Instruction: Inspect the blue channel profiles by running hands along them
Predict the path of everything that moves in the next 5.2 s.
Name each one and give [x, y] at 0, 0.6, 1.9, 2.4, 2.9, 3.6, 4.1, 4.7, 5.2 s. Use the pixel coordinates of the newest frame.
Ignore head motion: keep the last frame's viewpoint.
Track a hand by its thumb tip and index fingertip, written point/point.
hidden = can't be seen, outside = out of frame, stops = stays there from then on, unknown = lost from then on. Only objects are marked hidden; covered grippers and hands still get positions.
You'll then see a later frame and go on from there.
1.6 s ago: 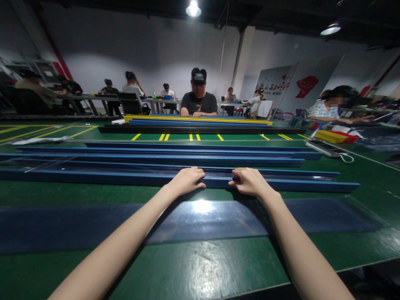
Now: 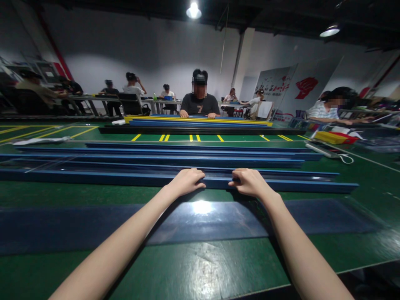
right hand: [231, 182]/[236, 183] [231, 182]/[236, 183] [231, 183]/[236, 183] [226, 184]/[230, 183] [220, 186]/[222, 183] stops

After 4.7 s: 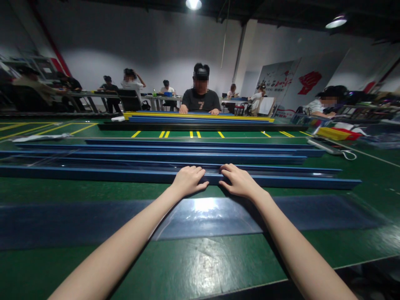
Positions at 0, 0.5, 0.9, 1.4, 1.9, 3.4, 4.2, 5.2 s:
long blue channel profile: [177, 175] [177, 174] [177, 174] [177, 174] [177, 174] [177, 174] [177, 175] [189, 175]
right hand: [220, 182]/[220, 177] [220, 182]/[220, 178] [221, 182]/[220, 177] [220, 182]/[220, 178] [220, 182]/[220, 177] [220, 182]/[220, 178] [218, 179]/[221, 178] [235, 178]/[237, 179]

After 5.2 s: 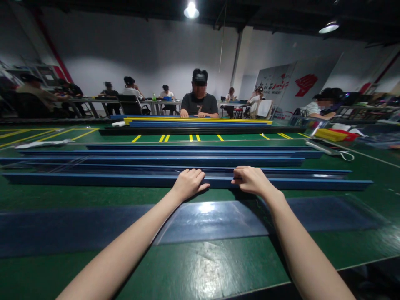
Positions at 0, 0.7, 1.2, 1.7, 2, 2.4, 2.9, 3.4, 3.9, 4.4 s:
long blue channel profile: [189, 178] [194, 178] [194, 178] [200, 178] [203, 178] stops
right hand: [235, 181]/[237, 182] [230, 181]/[236, 181] [220, 181]/[226, 180] [228, 180]/[235, 181] [231, 180]/[238, 181] [231, 180]/[236, 181] [226, 180]/[225, 180] [224, 183]/[222, 178] stops

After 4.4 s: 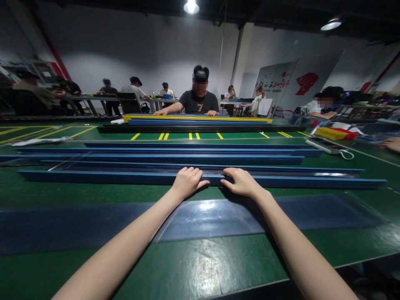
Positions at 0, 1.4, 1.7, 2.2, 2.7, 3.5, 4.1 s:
right hand: [222, 181]/[220, 176] [222, 182]/[218, 175] [222, 181]/[220, 173] [222, 180]/[220, 174] [224, 180]/[225, 179] [224, 180]/[226, 179] [224, 180]/[229, 178]

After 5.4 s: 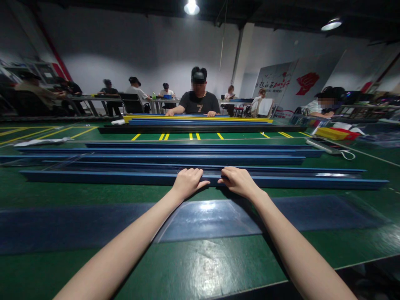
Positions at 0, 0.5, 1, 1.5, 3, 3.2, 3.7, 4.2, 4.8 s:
long blue channel profile: [204, 178] [211, 177] [223, 177] [222, 177] [235, 177] stops
right hand: [220, 180]/[224, 180] [225, 179]/[230, 180] [237, 178]/[241, 180] [221, 180]/[227, 178] [233, 179]/[238, 180] [232, 179]/[237, 179] [226, 179]/[233, 180] [224, 180]/[230, 180] [223, 182]/[225, 178]

